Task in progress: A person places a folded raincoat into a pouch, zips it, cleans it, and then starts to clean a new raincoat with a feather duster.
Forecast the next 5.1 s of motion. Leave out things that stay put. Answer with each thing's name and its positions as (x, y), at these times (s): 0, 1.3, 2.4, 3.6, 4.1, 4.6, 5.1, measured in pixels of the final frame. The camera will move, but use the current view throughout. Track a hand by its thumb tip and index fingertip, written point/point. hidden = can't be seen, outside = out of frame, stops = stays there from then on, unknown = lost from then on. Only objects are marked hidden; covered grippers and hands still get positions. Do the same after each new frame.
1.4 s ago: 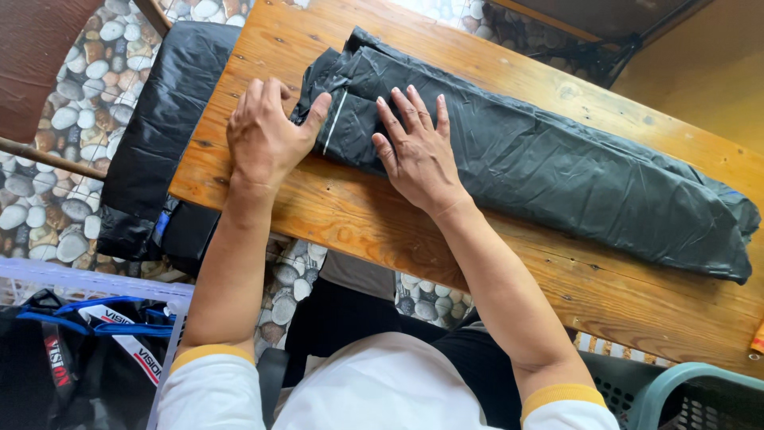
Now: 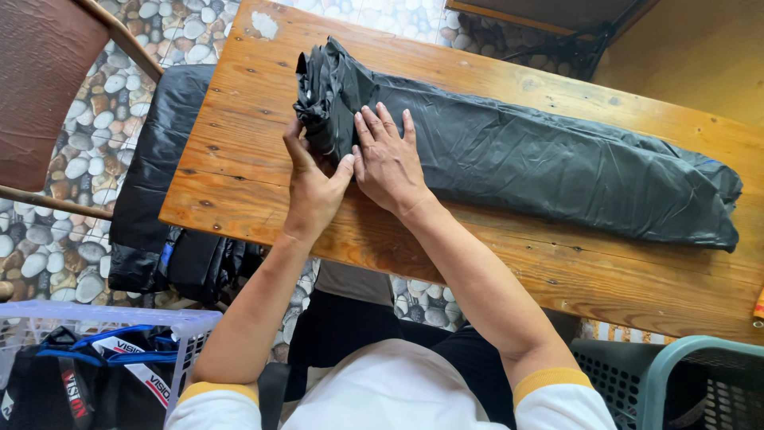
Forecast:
black raincoat: (513, 153) (550, 161) (550, 165) (547, 162) (548, 162) (558, 164) (568, 163)
left hand: (355, 159)/(309, 118) (429, 141)/(420, 106) (374, 144)/(350, 150) (397, 157)/(365, 135) (431, 165)/(385, 136) (432, 181)/(403, 140) (448, 198)/(434, 138)
right hand: (356, 157)/(358, 123) (424, 157)/(432, 110) (420, 157)/(423, 130) (448, 143)/(452, 114) (433, 160)/(441, 139) (452, 153)/(456, 131) (460, 150)/(458, 134)

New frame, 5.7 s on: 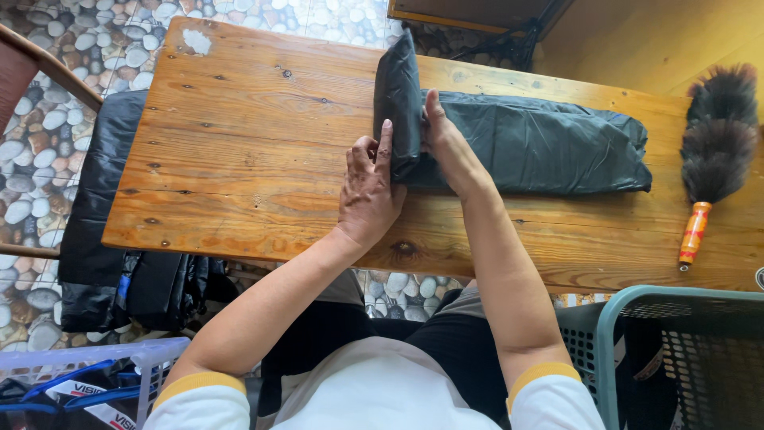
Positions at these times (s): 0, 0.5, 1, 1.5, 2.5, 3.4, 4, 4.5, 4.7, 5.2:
black raincoat: (504, 141) (508, 143) (502, 144) (504, 143) (502, 146) (490, 149) (485, 150) (486, 147) (489, 146) (481, 144)
left hand: (397, 193)/(387, 129) (402, 202)/(401, 137) (382, 184)/(405, 152) (432, 155)/(434, 118) (446, 154)/(443, 120) (470, 159)/(458, 116) stops
right hand: (427, 91)/(392, 110) (439, 118)/(443, 109) (437, 138)/(443, 103) (435, 145)/(436, 115) (446, 141)/(450, 118) (580, 104)/(559, 100) (661, 133)/(612, 120) (695, 132)/(669, 120) (600, 108)/(613, 88) (542, 142)/(551, 124)

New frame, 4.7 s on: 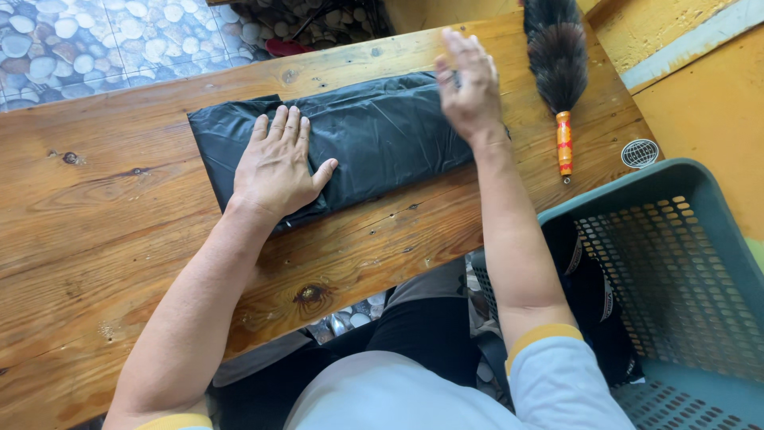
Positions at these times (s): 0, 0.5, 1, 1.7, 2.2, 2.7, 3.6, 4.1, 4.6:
black raincoat: (352, 141) (345, 140) (349, 157) (359, 159) (359, 162) (361, 158) (367, 157) (374, 153) (321, 168)
left hand: (338, 167)/(307, 122) (337, 168)/(305, 122) (337, 190)/(304, 144) (346, 192)/(305, 148) (346, 194)/(308, 153) (346, 194)/(316, 147) (348, 196)/(321, 148) (367, 192)/(388, 157) (368, 181)/(390, 143)
right hand: (438, 66)/(444, 37) (404, 115)/(406, 89) (404, 131)/(406, 104) (472, 187)/(465, 187) (445, 171)/(452, 168) (408, 174)/(424, 161) (413, 170)/(432, 161) (406, 172)/(426, 169) (405, 187)/(395, 154)

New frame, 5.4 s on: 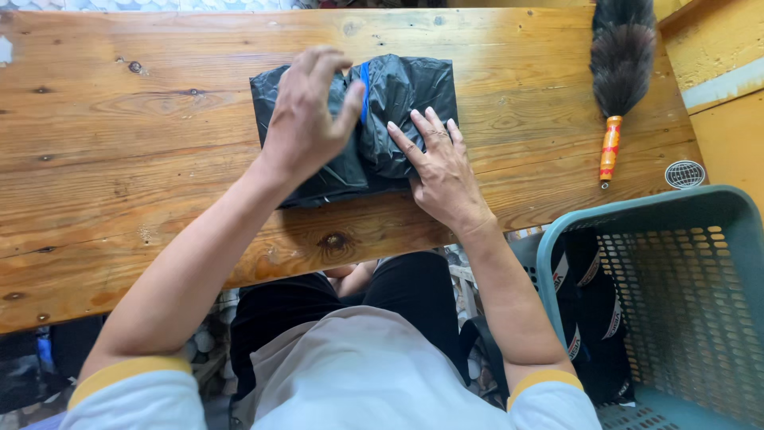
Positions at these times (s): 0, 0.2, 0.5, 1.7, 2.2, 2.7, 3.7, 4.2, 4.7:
black raincoat: (356, 129) (356, 130) (355, 129) (356, 130) (356, 131) (356, 131) (333, 115) (309, 122) (331, 125)
left hand: (361, 93)/(350, 72) (365, 214)/(333, 132) (340, 208)/(328, 132) (365, 215)/(352, 147) (363, 205)/(355, 143) (375, 223)/(356, 148) (368, 216)/(350, 152) (295, 139)/(265, 98) (316, 152)/(256, 98)
right hand: (421, 179)/(390, 134) (403, 193)/(386, 136) (372, 146)/(376, 135) (363, 132)/(365, 88) (357, 146)/(352, 106) (361, 140)/(358, 98) (355, 191)/(399, 120) (331, 206)/(312, 156) (363, 134)/(362, 120)

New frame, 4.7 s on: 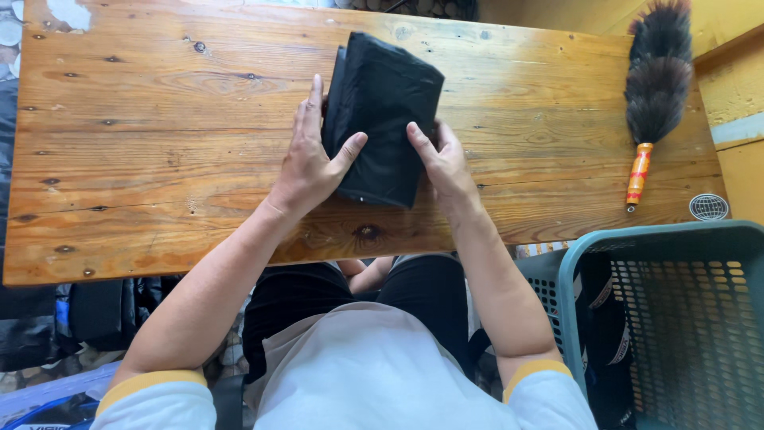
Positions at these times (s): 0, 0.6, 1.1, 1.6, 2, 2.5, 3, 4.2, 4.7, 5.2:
black raincoat: (382, 119) (401, 116) (387, 167) (383, 164) (382, 160) (391, 161) (389, 155) (391, 117) (413, 129) (403, 136)
left hand: (366, 143)/(316, 86) (375, 126)/(349, 110) (408, 111)/(368, 128) (388, 104)/(376, 121) (388, 93)/(369, 104) (405, 161)/(389, 112) (385, 123)/(358, 76) (358, 87)/(337, 89) (379, 111)/(363, 93) (365, 95)/(355, 111)
right hand: (412, 131)/(409, 119) (409, 151)/(438, 115) (402, 116)/(394, 92) (391, 105)/(394, 122) (398, 105)/(403, 129) (396, 100)/(401, 127) (415, 100)/(412, 117) (450, 84)/(449, 85) (385, 114)/(398, 65) (382, 98)/(389, 92)

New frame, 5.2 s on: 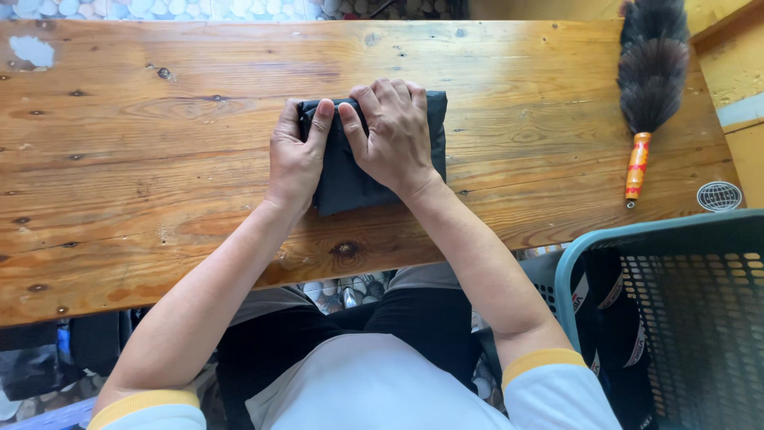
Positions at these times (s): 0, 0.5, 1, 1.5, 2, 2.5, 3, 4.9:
black raincoat: (372, 152) (373, 147) (370, 142) (359, 146) (352, 150) (351, 142) (351, 141) (295, 102)
left hand: (328, 112)/(321, 129) (374, 153)/(330, 94) (351, 130)/(295, 82) (316, 106)/(314, 126) (303, 99)/(309, 128) (319, 126)/(283, 83) (320, 157)/(277, 105) outside
right hand: (343, 116)/(353, 107) (336, 104)/(356, 113) (347, 99)/(364, 110) (332, 112)/(342, 93) (318, 107)/(341, 120) (313, 98)/(335, 111) (315, 91)/(336, 108) (254, 34)/(281, 44)

